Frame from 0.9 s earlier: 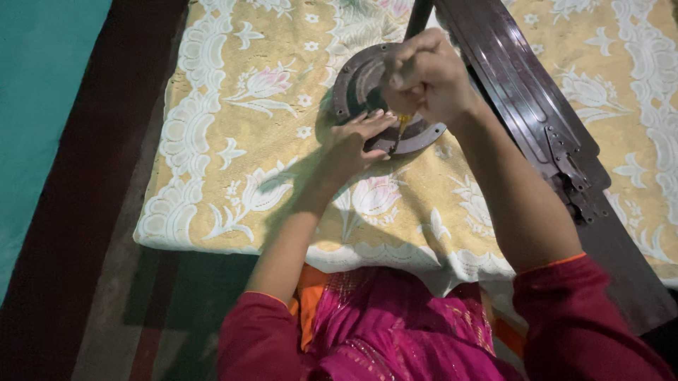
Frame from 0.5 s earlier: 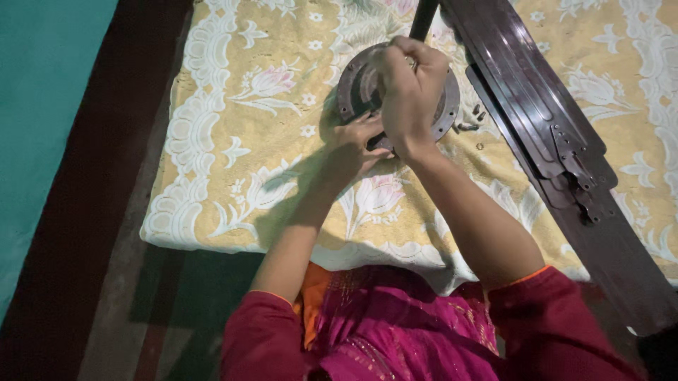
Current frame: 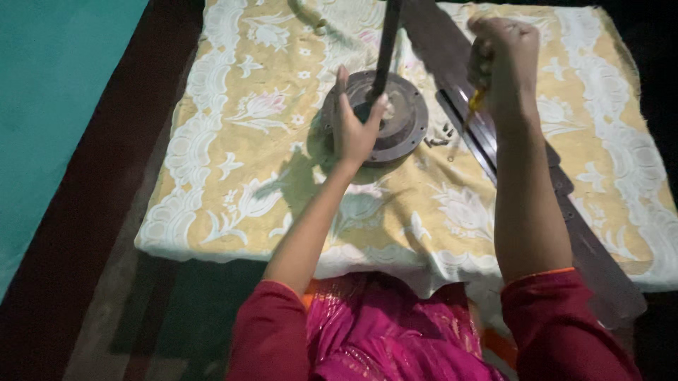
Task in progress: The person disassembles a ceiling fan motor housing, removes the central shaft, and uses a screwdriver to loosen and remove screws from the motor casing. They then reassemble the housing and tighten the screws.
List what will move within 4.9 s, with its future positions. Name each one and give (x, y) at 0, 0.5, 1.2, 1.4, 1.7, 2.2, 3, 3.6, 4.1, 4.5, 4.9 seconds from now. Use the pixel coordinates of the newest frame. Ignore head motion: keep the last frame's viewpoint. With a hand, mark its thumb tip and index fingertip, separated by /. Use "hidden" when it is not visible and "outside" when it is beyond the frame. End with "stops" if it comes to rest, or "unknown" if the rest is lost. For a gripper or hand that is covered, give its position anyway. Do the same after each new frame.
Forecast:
yellow-handled screwdriver: (475, 104) (467, 150) (473, 146) (467, 119) (457, 128) (495, 163) (474, 130) (454, 121) (388, 142) (395, 140) (396, 146)
small dark screw: hidden hidden hidden hidden hidden hidden (455, 143) (425, 132) (370, 150) (374, 151) (367, 153)
left hand: (385, 102)/(342, 72) (398, 43)/(388, 76) (392, 58)/(384, 73) (392, 60)/(380, 82) (381, 59)/(363, 87) (393, 59)/(382, 85) (444, 151)/(448, 146) (420, 136)/(417, 132) (365, 149)/(362, 148) (368, 147)/(368, 151) (362, 150)/(359, 150)
right hand: (478, 26)/(495, 54) (427, 117)/(426, 125) (438, 107)/(435, 107) (445, 110)/(443, 109) (446, 140)/(442, 140) (431, 145)/(433, 142) (460, 142)/(461, 135) (435, 135)/(433, 129) (379, 154)/(374, 149) (387, 150)/(378, 148) (389, 154)/(375, 148)

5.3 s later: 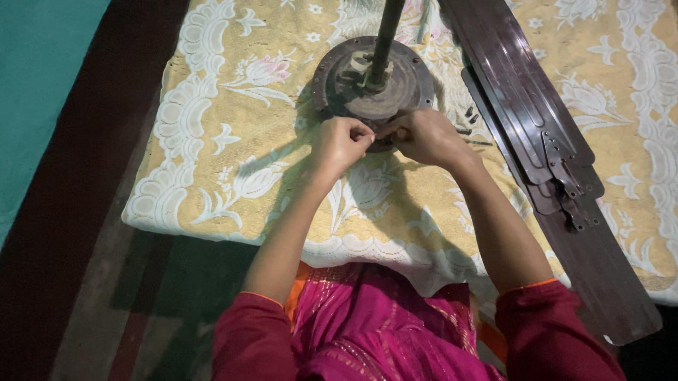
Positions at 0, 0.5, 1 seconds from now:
right hand: (398, 140)/(378, 135) (397, 134)/(387, 122) (392, 134)/(387, 122)

